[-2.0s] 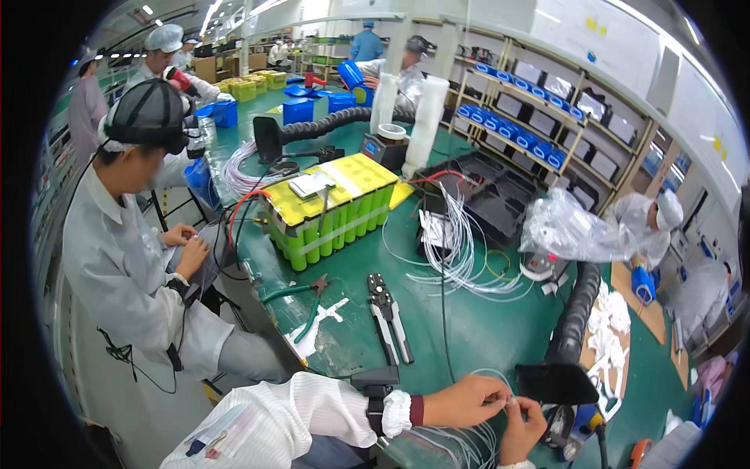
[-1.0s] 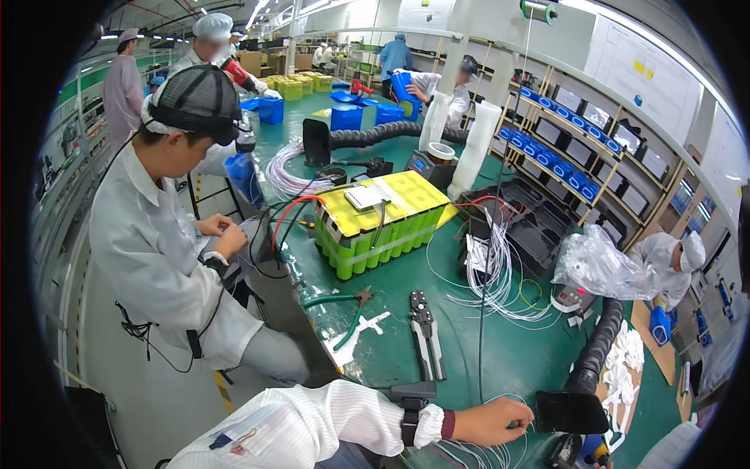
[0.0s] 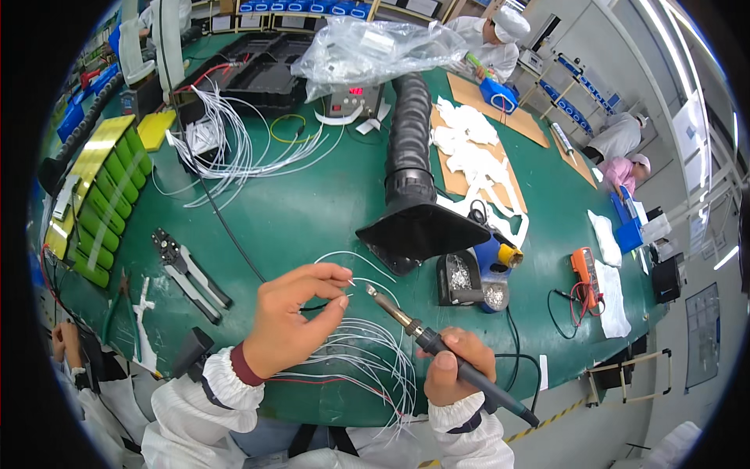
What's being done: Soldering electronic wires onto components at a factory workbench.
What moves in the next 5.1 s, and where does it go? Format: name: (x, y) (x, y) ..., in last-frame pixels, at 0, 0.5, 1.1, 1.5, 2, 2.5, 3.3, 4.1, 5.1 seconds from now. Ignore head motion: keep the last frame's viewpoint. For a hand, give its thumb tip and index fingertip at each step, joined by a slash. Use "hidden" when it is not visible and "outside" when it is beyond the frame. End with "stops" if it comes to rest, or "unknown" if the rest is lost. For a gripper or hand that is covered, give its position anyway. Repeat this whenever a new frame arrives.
soldering iron: (436, 345) (427, 348) (423, 349) (421, 350) (457, 337) (545, 295) (527, 278) (527, 278) (448, 333)
thin white wire: (349, 253) (341, 252) (338, 252) (334, 253) (350, 249) (344, 257) (335, 244) (309, 248) (316, 253)
black-sleeved solder wire: (232, 238) (227, 245) (227, 248) (226, 247) (237, 248) (246, 248) (245, 241) (246, 242) (270, 236)
left hand: (337, 301)/(342, 293) (337, 304)/(339, 296) (341, 303)/(343, 295) (340, 304)/(341, 295) (341, 298)/(343, 293) (356, 332)/(355, 326) (370, 320)/(370, 316) (355, 319)/(358, 312) (358, 330)/(364, 323)
right hand: (435, 360)/(452, 336) (425, 368)/(444, 342) (426, 371)/(445, 342) (425, 373)/(445, 344) (463, 345)/(475, 328) (540, 284)/(543, 284) (399, 291)/(405, 292) (493, 301)/(501, 285) (401, 345)/(410, 339)

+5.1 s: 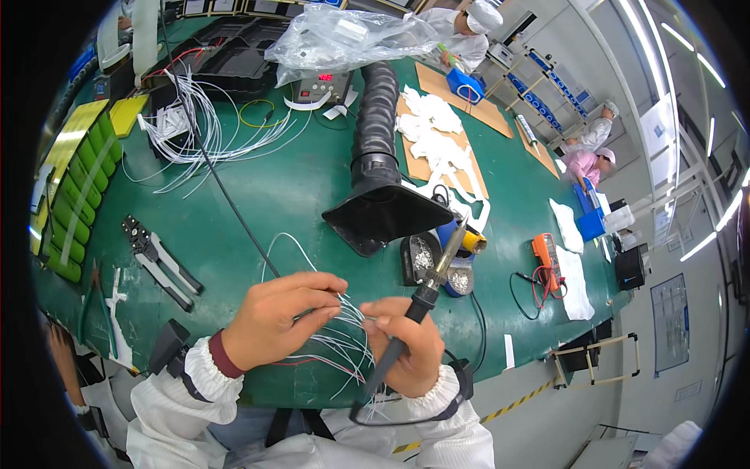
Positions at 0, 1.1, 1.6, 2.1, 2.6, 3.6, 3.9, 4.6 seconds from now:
soldering iron: (417, 310) (429, 310) (426, 325) (411, 333) stops
thin white wire: (285, 234) (294, 232) (269, 225) (272, 223) stops
black-sleeved solder wire: (240, 219) (221, 221) (205, 220) (210, 228) stops
left hand: (328, 311)/(333, 304) (331, 303)/(332, 294) (312, 299)/(310, 296) (306, 297)/(293, 301) (306, 301)/(292, 303) stops
right hand: (371, 325)/(380, 317) (390, 325)/(403, 302) (444, 356)/(438, 314) (438, 361)/(430, 322) (438, 364)/(429, 323) (441, 365)/(430, 327) stops

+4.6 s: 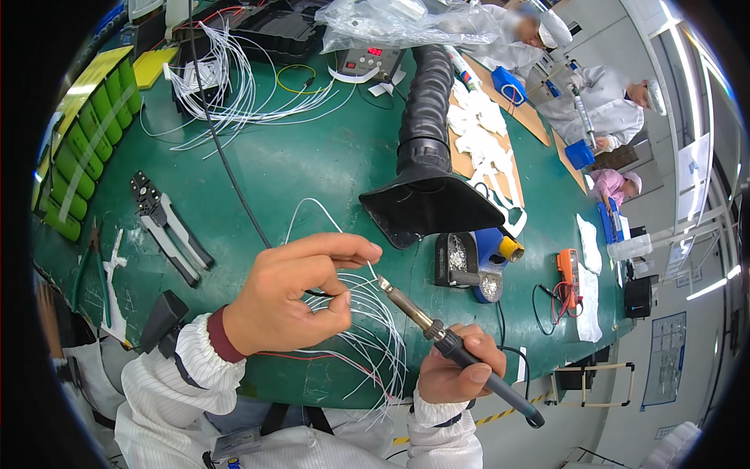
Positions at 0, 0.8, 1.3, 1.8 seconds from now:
soldering iron: (452, 347) (473, 336) (534, 280) (509, 265)
thin white wire: (312, 199) (314, 198) (326, 211) (345, 227)
black-sleeved solder wire: (239, 199) (247, 205) (246, 194) (245, 138)
left hand: (343, 297)/(328, 296) (342, 296)/(331, 294) (345, 301)/(340, 297) (298, 210)/(297, 198)
right hand: (481, 379)/(470, 334) (502, 356)/(489, 325) (527, 266)/(526, 263) (486, 262)/(495, 249)

